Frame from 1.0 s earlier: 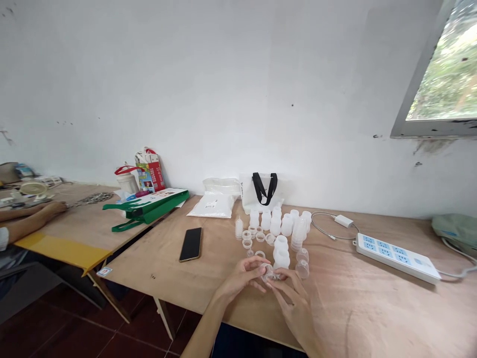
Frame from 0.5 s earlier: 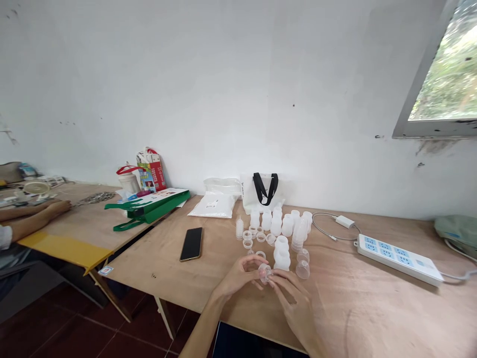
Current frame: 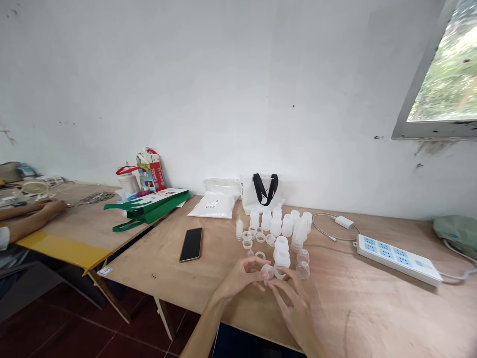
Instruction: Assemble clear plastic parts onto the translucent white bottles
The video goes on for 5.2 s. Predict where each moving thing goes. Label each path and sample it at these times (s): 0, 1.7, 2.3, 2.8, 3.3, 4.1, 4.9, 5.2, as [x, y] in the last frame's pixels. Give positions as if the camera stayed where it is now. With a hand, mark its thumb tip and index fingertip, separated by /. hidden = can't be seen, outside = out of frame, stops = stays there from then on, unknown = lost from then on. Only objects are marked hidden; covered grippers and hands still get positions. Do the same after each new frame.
clear silicone nipple: [267, 271] hidden [266, 279] [271, 286] [266, 279] [258, 270] [258, 267] [255, 266]
clear plastic screw ring: [278, 273] hidden [269, 280] [274, 287] [275, 290] [259, 270] [258, 268] [255, 266]
left hand: [271, 277]/[273, 266] [273, 270]/[273, 270] [271, 277]/[272, 283] [267, 289]/[272, 290] [263, 298]/[275, 294] [253, 268]/[258, 269] [254, 264]/[259, 265] [251, 265]/[256, 265]
right hand: [275, 285]/[268, 285] [272, 290]/[259, 279] [270, 286]/[267, 289] [274, 287]/[272, 288] [273, 286]/[275, 288] [268, 287]/[258, 273] [271, 287]/[260, 265] [270, 289]/[258, 267]

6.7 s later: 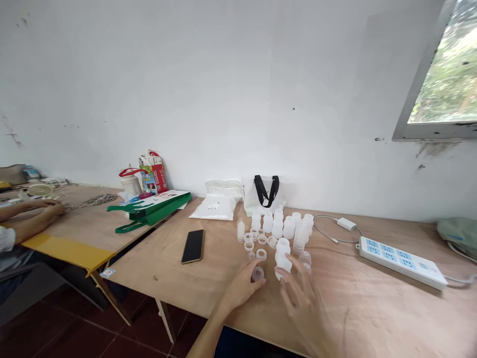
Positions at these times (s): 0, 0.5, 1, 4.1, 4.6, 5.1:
clear silicone nipple: [257, 274] [264, 280] [265, 264] [282, 285] [283, 278] [267, 257]
clear plastic screw ring: [257, 274] [264, 280] [265, 264] [278, 285] [280, 278] [267, 260]
translucent white bottle: [283, 266] [283, 267] [275, 281] hidden [268, 278] [266, 270]
left hand: [263, 281]/[265, 261] [267, 289]/[271, 273] [269, 270]/[269, 260] unknown
right hand: [285, 283]/[274, 270] [288, 271]/[284, 253] [276, 284]/[276, 261] [280, 280]/[284, 299] [281, 276]/[280, 284] [284, 282]/[277, 274]

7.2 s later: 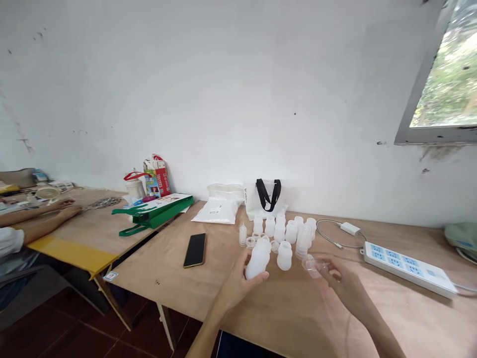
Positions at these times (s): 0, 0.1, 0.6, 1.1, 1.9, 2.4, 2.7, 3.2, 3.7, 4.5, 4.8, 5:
clear silicone nipple: [266, 240] [278, 246] [293, 265] [300, 273] [299, 267] [280, 262] [280, 263] [282, 267] [367, 251] stops
clear plastic screw ring: [265, 245] [274, 249] [287, 267] [294, 273] [297, 273] [280, 266] [280, 268] [286, 270] [365, 258] stops
translucent white bottle: [258, 261] [260, 262] [267, 272] [270, 274] [286, 292] [278, 277] [279, 280] [300, 279] [360, 269] stops
clear plastic dome cap: [312, 266] [316, 262] [306, 263] [302, 273] [299, 268] [280, 264] [280, 266] [284, 268] [367, 254] stops
left hand: [266, 271]/[261, 260] [266, 272]/[262, 263] [268, 281]/[267, 267] [272, 280]/[260, 265] [292, 298]/[286, 284] [287, 294]/[283, 275] [285, 300]/[284, 279] [296, 316]/[289, 283] [295, 314]/[290, 283] [258, 276]/[261, 255] [260, 276]/[263, 259] [260, 276]/[265, 265]
right hand: [318, 266]/[313, 263] [325, 263]/[318, 254] [318, 270]/[312, 256] [307, 281]/[300, 266] [306, 277]/[297, 256] [283, 288]/[277, 274] unknown

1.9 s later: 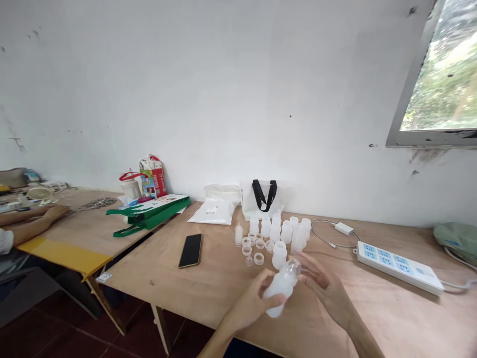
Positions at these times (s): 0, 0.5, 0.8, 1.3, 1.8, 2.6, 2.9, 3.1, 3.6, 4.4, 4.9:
clear silicone nipple: [294, 267] [275, 263] [275, 265] [277, 268] [360, 252] stops
clear plastic screw ring: [291, 273] [275, 267] [275, 269] [281, 271] [359, 259] stops
translucent white bottle: [280, 292] [273, 278] [274, 281] [295, 280] [355, 270] stops
clear plastic dome cap: [293, 268] [275, 265] [275, 267] [278, 269] [360, 255] stops
clear silicone nipple: [249, 262] [249, 262] [249, 262] [249, 262] [249, 262] [249, 263] [249, 263] [249, 264] [262, 279] [273, 287] [274, 282]
clear plastic screw ring: [259, 259] [259, 259] [259, 259] [259, 259] [259, 259] [259, 259] [259, 259] [259, 259] [258, 262] [256, 267] [264, 282]
left hand: [286, 298]/[280, 285] [281, 295]/[277, 276] [280, 301]/[279, 280] [290, 317]/[284, 284] [289, 315]/[285, 284] [253, 277]/[257, 257] [255, 277]/[259, 261] [255, 277]/[260, 267] [266, 283]/[266, 283] [253, 273]/[263, 272] [269, 284]/[272, 278]
right hand: [299, 277]/[291, 257] [278, 289]/[272, 275] unknown

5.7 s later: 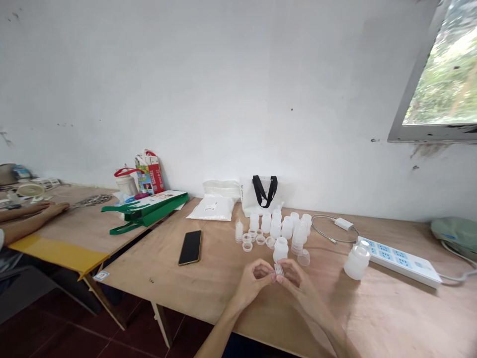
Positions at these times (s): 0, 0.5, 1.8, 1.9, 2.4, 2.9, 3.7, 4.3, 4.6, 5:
clear silicone nipple: [274, 275] [273, 276] [281, 277] [282, 275] [279, 284] [280, 287] [276, 284] [275, 284] [275, 279] [279, 263]
clear plastic screw ring: [279, 270] [278, 274] [283, 274] [284, 273] [280, 282] [281, 285] [277, 282] [276, 282] [275, 277] [279, 265]
left hand: [279, 275]/[273, 273] [277, 274]/[272, 271] [286, 303]/[286, 270] [286, 299]/[286, 270] [278, 292]/[278, 300] [276, 300]/[278, 298] [271, 285]/[271, 295] [273, 285]/[270, 294] [274, 283]/[271, 291] [277, 281]/[275, 258]
right hand: [278, 276]/[276, 268] [277, 279]/[274, 270] [276, 278]/[270, 262] [279, 273]/[271, 262] [277, 279]/[277, 282] [279, 285]/[282, 288] [274, 280]/[278, 288] [274, 279]/[276, 291] [275, 279]/[271, 276] [283, 270]/[276, 261]

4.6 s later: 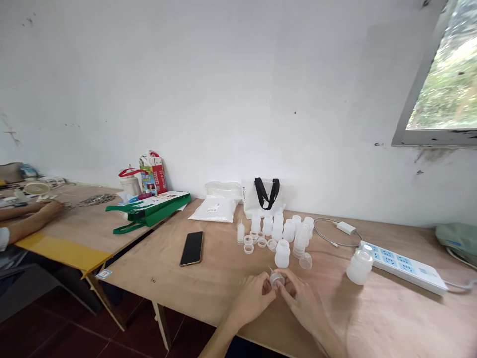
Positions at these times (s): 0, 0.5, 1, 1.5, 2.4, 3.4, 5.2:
clear silicone nipple: [277, 281] [281, 266] [311, 253] [295, 255] [288, 270] [290, 273] [296, 287]
clear plastic screw ring: [277, 279] [281, 267] [310, 255] [293, 256] [286, 272] [286, 274] [292, 288]
translucent white bottle: [282, 254] [282, 254] [282, 254] [288, 261] [274, 281] [274, 280] [279, 291]
left hand: [276, 286]/[272, 294] [279, 284]/[277, 260] [284, 281]/[276, 253] [296, 266]/[290, 251] [278, 294]/[280, 274] [286, 294]/[278, 274] [291, 309]/[284, 290]
right hand: [277, 282]/[273, 278] [285, 273]/[278, 264] [312, 258]/[314, 238] [299, 264]/[293, 249] [292, 271]/[287, 261] [294, 275]/[286, 273] [292, 278]/[296, 293]

